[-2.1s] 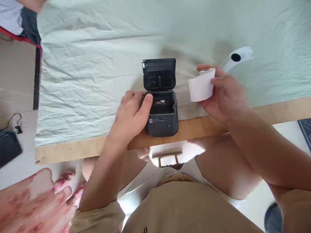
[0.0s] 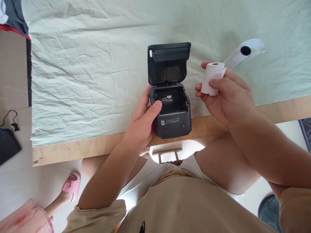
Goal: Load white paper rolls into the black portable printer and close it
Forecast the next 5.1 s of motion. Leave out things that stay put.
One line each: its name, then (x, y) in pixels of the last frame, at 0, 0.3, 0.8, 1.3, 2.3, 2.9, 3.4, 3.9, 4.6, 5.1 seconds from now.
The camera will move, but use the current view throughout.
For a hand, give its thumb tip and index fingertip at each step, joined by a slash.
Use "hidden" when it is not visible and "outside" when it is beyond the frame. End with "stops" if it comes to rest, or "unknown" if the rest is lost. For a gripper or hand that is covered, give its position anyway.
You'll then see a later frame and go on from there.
black portable printer: (170, 104) (172, 106) (173, 107) (170, 106) (171, 107) (173, 110) (176, 111) (172, 107) stops
white paper roll with small core: (212, 79) (198, 82) (175, 94) (172, 109) (174, 110) hidden hidden hidden hidden hidden
left hand: (160, 96)/(155, 84) (163, 98)/(157, 81) (165, 100)/(161, 82) (158, 97)/(154, 79) (177, 120)/(149, 74) (179, 123)/(158, 87) (174, 112)/(168, 99) (165, 100)/(167, 101) (156, 93)/(156, 107) (154, 90)/(154, 106)
right hand: (201, 80)/(201, 67) (189, 94)/(185, 67) (173, 100)/(168, 99) (172, 122)/(164, 120) (176, 123)/(181, 91) (187, 111)/(174, 88) (182, 115)/(174, 81) (175, 112)/(171, 82) (180, 114)/(176, 84) (177, 118)/(177, 85)

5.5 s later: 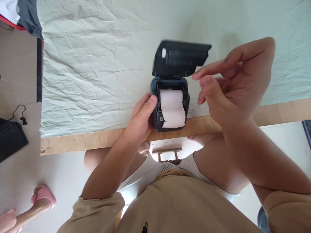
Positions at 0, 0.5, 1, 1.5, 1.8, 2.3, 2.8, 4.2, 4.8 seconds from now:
white paper roll with small core: (172, 102) (172, 102) (237, 55) (208, 75) (199, 77) stops
white paper roll with wide black core: (237, 58) (237, 58) (237, 58) (237, 58) (237, 58) (236, 58) (226, 65) (236, 67) (167, 97)
left hand: (157, 92)/(164, 97) (161, 93)/(163, 102) (156, 91)/(163, 98) (157, 91)/(163, 98) (156, 90)/(163, 97) (158, 90)/(163, 98) (156, 91)/(164, 97) (161, 94)/(165, 97) (161, 97)/(165, 98)
right hand: (195, 77)/(213, 81) (178, 102)/(174, 100) (227, 60)/(229, 45) (193, 84)/(199, 75) (194, 89)/(197, 68) (227, 71)/(233, 52) (223, 77)/(221, 52) (195, 87)/(213, 57) (184, 93)/(175, 100)

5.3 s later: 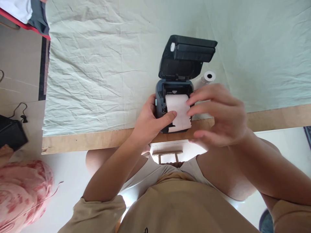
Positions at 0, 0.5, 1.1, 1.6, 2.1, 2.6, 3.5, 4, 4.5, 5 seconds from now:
white paper roll with small core: (206, 80) (206, 80) (206, 80) (206, 80) (206, 80) (206, 80) (206, 80) (206, 80) (206, 80) (204, 87)
white paper roll with wide black core: (177, 107) hidden hidden hidden hidden (181, 105) (268, 61) (241, 71) (239, 73) (239, 73)
left hand: (180, 112)/(168, 98) (181, 118)/(168, 101) (174, 104)/(169, 97) (159, 91)/(164, 101) (159, 90)/(161, 100) (167, 95)/(172, 99) (170, 93)/(167, 101) (173, 95)/(168, 101) (171, 94)/(169, 100) (167, 93)/(169, 100)
right hand: (188, 126)/(190, 116) (191, 99)/(209, 106) (178, 107)/(205, 108) (186, 114)/(203, 110) (182, 115)/(201, 101) (187, 92)/(186, 95) (232, 64)/(250, 64) (225, 84)/(239, 59) (200, 90)/(211, 68) (197, 94)/(192, 76)

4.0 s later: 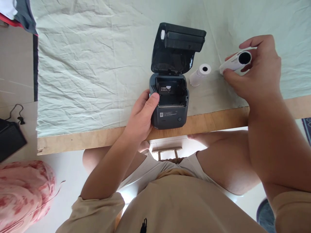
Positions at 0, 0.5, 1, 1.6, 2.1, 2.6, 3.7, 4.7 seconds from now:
white paper roll with small core: (200, 74) (200, 74) (198, 80) (173, 87) (170, 103) (172, 105) hidden (170, 100)
left hand: (165, 90)/(162, 97) (163, 89)/(162, 96) (159, 88)/(163, 96) (162, 93)/(164, 91) (165, 95)/(162, 93) (173, 110)/(160, 88) (143, 85)/(155, 97) (152, 86)/(160, 102)
right hand: (221, 78)/(235, 51) (195, 85)/(206, 60) (193, 89)/(186, 70) (179, 88)/(176, 93) (170, 115)/(172, 118) (204, 80)/(218, 28) (179, 105)/(175, 74) (156, 84)/(160, 68)

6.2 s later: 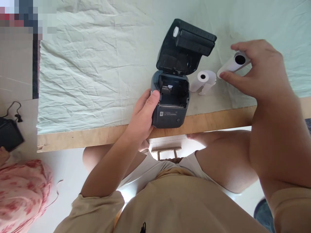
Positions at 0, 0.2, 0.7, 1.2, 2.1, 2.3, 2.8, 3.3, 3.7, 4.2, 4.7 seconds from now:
white paper roll with wide black core: (233, 65) (238, 66) (222, 69) (254, 51) (174, 96) (172, 99) (172, 99) (172, 100) (173, 102) hidden hidden
left hand: (158, 83)/(164, 97) (158, 82)/(165, 97) (156, 82)/(164, 95) (164, 88)/(167, 94) (164, 88)/(166, 95) (164, 88)/(165, 98) (173, 100)/(163, 94) (172, 100)/(163, 95) (175, 105)/(164, 94) (168, 96)/(164, 94) (154, 85)/(164, 94)
right hand: (218, 76)/(229, 45) (218, 75)/(229, 55) (212, 79)/(210, 63) (239, 66)/(241, 26) (191, 84)/(177, 92) (181, 99)/(176, 109) (173, 122)/(173, 119) (171, 118)/(175, 126) (206, 88)/(223, 31) (176, 102)/(199, 110) (176, 101)/(194, 110)

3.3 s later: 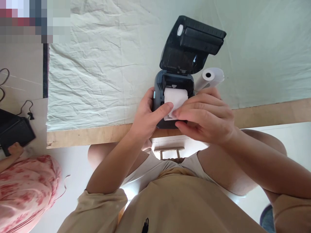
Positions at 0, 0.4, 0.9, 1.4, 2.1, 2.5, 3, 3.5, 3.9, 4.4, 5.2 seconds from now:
white paper roll with wide black core: (176, 100) (176, 101) hidden hidden (178, 98) (176, 98) (257, 51) (254, 58) (259, 57) (250, 57) (245, 61)
left hand: (176, 100)/(167, 94) (178, 105)/(167, 93) (171, 95)/(167, 93) (158, 84)/(168, 93) (151, 80)/(164, 95) (161, 85)/(169, 96) (162, 84)/(168, 97) (162, 83)/(166, 96) (162, 84)/(166, 96) (163, 85)/(166, 97) (162, 83)/(167, 93)
right hand: (174, 118)/(178, 125) (212, 87)/(231, 26) (180, 102)/(203, 109) (179, 101)/(198, 109) (206, 79)/(233, 100) (184, 91)/(190, 99) (242, 54)/(236, 48) (215, 70)/(243, 66) (234, 54)/(242, 60) (242, 48)/(236, 56) (208, 69)/(226, 60)

